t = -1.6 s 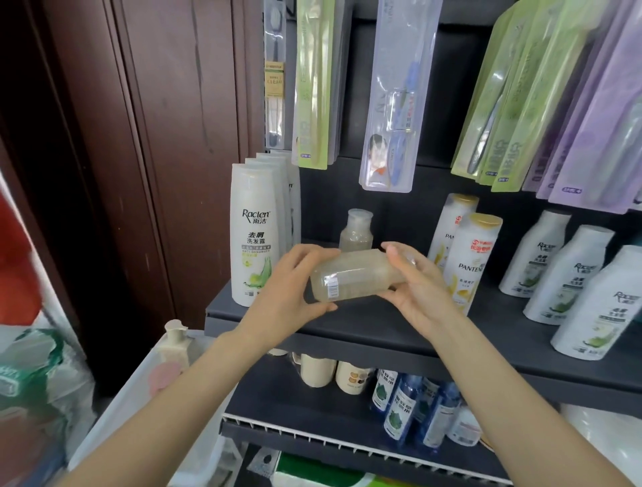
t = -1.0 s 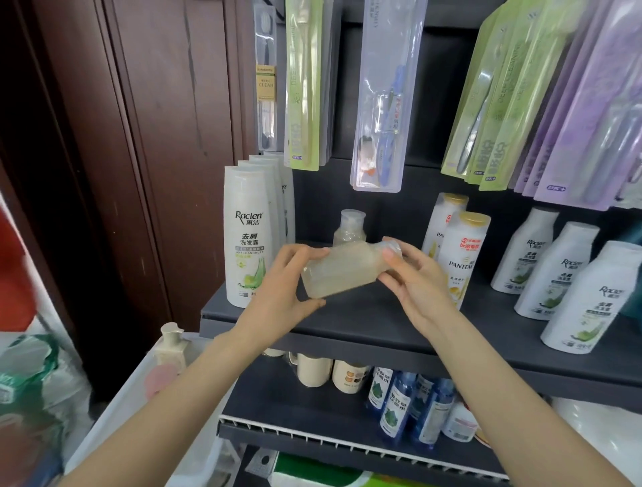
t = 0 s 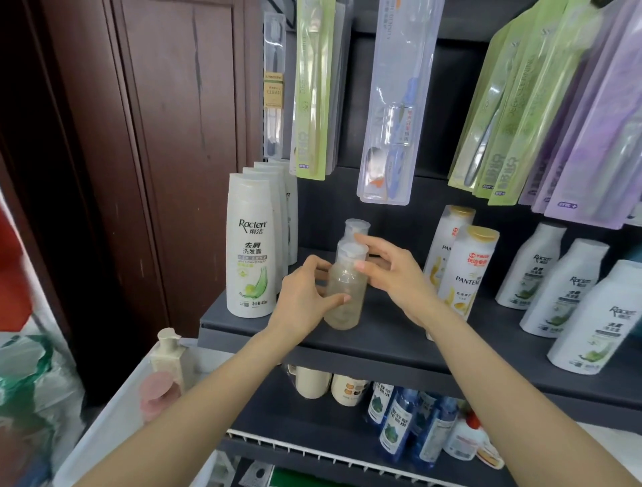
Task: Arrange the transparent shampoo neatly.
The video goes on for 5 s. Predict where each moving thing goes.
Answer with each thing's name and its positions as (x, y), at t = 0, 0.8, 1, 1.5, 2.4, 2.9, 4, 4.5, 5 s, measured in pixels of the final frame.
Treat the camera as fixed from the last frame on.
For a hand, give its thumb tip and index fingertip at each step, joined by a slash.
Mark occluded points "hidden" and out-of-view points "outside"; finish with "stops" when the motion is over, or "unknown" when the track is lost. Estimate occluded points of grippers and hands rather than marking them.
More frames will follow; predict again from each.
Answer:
transparent shampoo bottle: (346, 287) (346, 285) (345, 286) (350, 290) (353, 318) (353, 318) (353, 318) (353, 318) (348, 288)
transparent shampoo bottle: (355, 233) (356, 237) (364, 251) (404, 293) (400, 285) (393, 278) (396, 274) (407, 267) (383, 261)
left hand: (352, 296)/(334, 268) (356, 270)/(355, 245) (355, 270)/(355, 245) (354, 264)/(355, 241) (383, 310)/(358, 257) (373, 306)/(360, 254) (391, 300)/(374, 255) (359, 274)/(350, 219) (358, 281)/(349, 249)
right hand: (354, 262)/(352, 234) (348, 233)/(357, 223) (361, 237)/(366, 228) (400, 252)/(405, 240) (437, 247)/(430, 240) (433, 250)/(425, 234) (415, 233)/(409, 228) (396, 249)/(418, 224) (371, 250)/(386, 224)

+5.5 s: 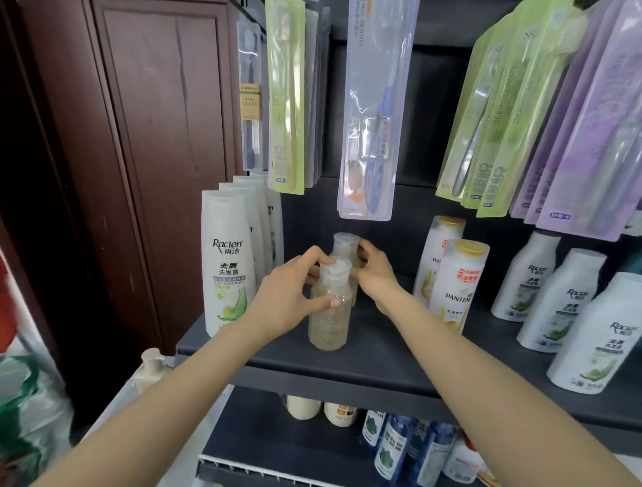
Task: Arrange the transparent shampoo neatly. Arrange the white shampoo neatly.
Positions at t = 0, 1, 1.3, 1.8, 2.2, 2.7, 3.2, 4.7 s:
transparent shampoo bottle: (346, 263) (332, 261) stops
white shampoo bottle with lime green motif: (227, 266) (227, 266) (227, 266) (219, 268) (221, 276) (240, 277) (229, 287) (219, 282)
left hand: (341, 300)/(332, 265) (332, 284)/(317, 243) (258, 270)/(247, 255) (209, 264)/(199, 216) (212, 283)/(202, 220) (205, 349)/(206, 265) (164, 321)/(185, 303) (171, 373)/(176, 290)
right hand: (335, 266)/(348, 240) (374, 266)/(360, 248) (315, 276)/(300, 253) (227, 251)/(248, 227) (208, 263)/(228, 242) (247, 252)/(254, 257) (241, 257)/(253, 250) (230, 260)/(251, 247)

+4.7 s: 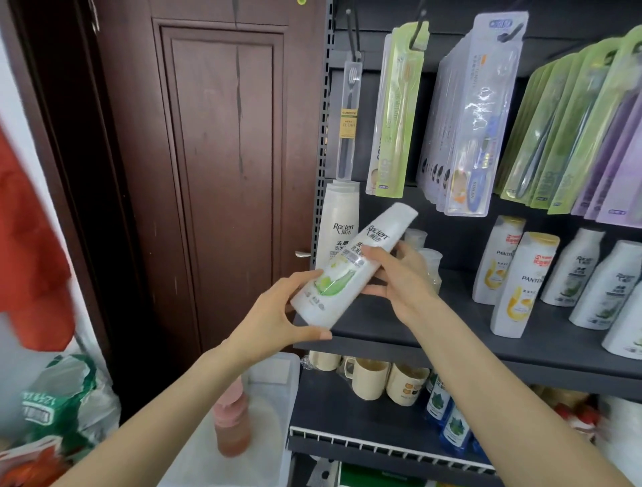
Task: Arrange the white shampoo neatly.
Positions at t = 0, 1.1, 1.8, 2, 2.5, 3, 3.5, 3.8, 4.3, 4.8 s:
white shampoo bottle with lime green motif: (353, 266) (339, 261) (336, 258) stops
white shampoo bottle with gold motif: (337, 233) (337, 233) (337, 233) (315, 241) (308, 239) (260, 225) (204, 222) (206, 231) (201, 225) (206, 230)
left hand: (332, 334)/(327, 271) (342, 285)/(326, 257) (311, 193)/(321, 176) (328, 206)/(337, 184) (326, 214)/(318, 190) (276, 192)/(268, 161) (212, 183)/(208, 149) (199, 231)/(208, 202) (197, 252)/(204, 212) (185, 243)/(199, 225)
right hand: (361, 249)/(369, 240) (346, 254)/(346, 229) (340, 183)/(341, 170) (329, 200)/(333, 185) (337, 208)/(338, 194) (290, 193)/(294, 164) (214, 216)/(222, 200) (207, 211)/(230, 205) (214, 207)/(221, 205) (206, 212)/(232, 213)

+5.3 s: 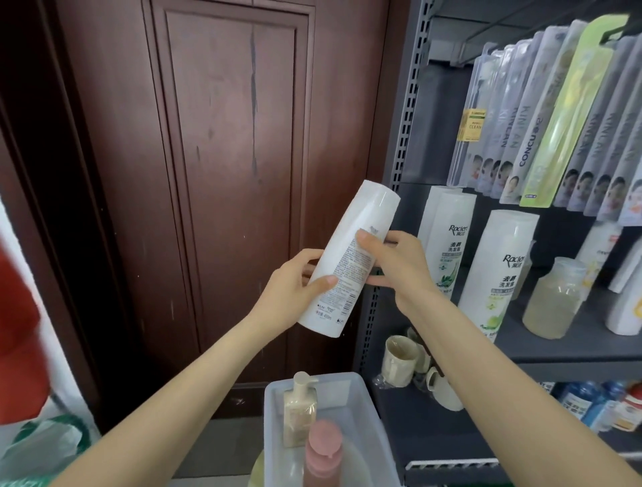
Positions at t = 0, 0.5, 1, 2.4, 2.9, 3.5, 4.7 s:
white shampoo bottle with gold motif: (350, 259) (391, 230) (425, 234) (486, 258) (491, 258) (489, 251) (489, 251)
white shampoo bottle with dark green motif: (449, 244) (449, 244) (449, 244) (449, 244) (449, 244) (449, 244) (408, 229)
left hand: (336, 274)/(333, 252) (375, 274)/(368, 227) (402, 230)/(398, 209) (455, 263)/(445, 234) (453, 270)/(451, 241) (433, 200)/(454, 176) (409, 198)/(403, 172)
right hand: (355, 233)/(364, 234) (377, 216)/(388, 216) (415, 212)/(411, 195) (496, 225)/(494, 206) (494, 229)/(495, 208) (477, 206)/(476, 182) (429, 202)/(430, 169)

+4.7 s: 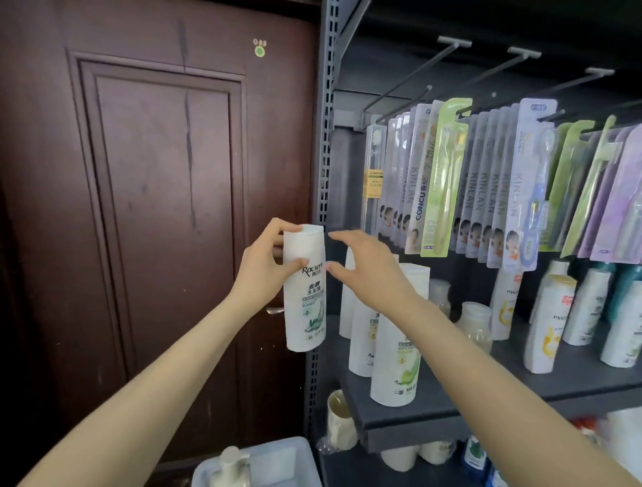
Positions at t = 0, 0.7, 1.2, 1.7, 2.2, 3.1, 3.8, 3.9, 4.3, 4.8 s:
white shampoo bottle with dark green motif: (305, 288) (248, 339) (223, 338) (241, 335) (236, 349) (260, 325) (245, 318) (247, 317) (276, 292) (331, 278)
left hand: (307, 256)/(299, 232) (272, 359)/(255, 288) (251, 374)/(233, 304) (258, 350)/(253, 313) (235, 345)/(245, 327) (261, 346)/(257, 295) (268, 309)/(250, 256) (261, 287)/(258, 257) (301, 258)/(288, 233) (344, 256)/(331, 241)
right hand: (324, 260)/(326, 227) (274, 279)/(292, 277) (277, 281)/(269, 277) (262, 277)/(282, 274) (281, 285)/(281, 285) (271, 292)/(286, 278) (270, 284)/(274, 255) (277, 284)/(278, 256) (323, 268)/(317, 243) (366, 273)/(370, 247)

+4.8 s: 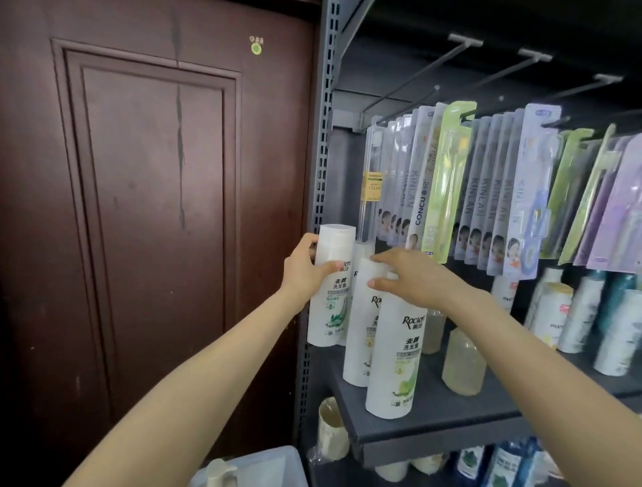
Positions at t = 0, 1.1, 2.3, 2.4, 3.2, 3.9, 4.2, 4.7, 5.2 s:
white shampoo bottle with dark green motif: (331, 286) (349, 304) stops
white shampoo bottle with dark green motif: (359, 261) (359, 261) (339, 280) (338, 280) (209, 365) (160, 439) (189, 433) (194, 431) (203, 438)
left hand: (342, 261)/(328, 245) (353, 297)/(355, 274) (345, 263)/(333, 246) (341, 263)/(334, 243) (253, 269)/(246, 236) (220, 398)/(207, 321) (222, 393)/(211, 329) (215, 430)/(224, 353) (225, 397)/(234, 368)
right hand: (365, 280)/(369, 253) (366, 272)/(366, 253) (358, 267)/(363, 249) (359, 269)/(363, 248) (252, 307)/(256, 289) (234, 322)/(237, 314) (242, 319)/(246, 318) (249, 321)/(242, 314) (249, 319)/(255, 323)

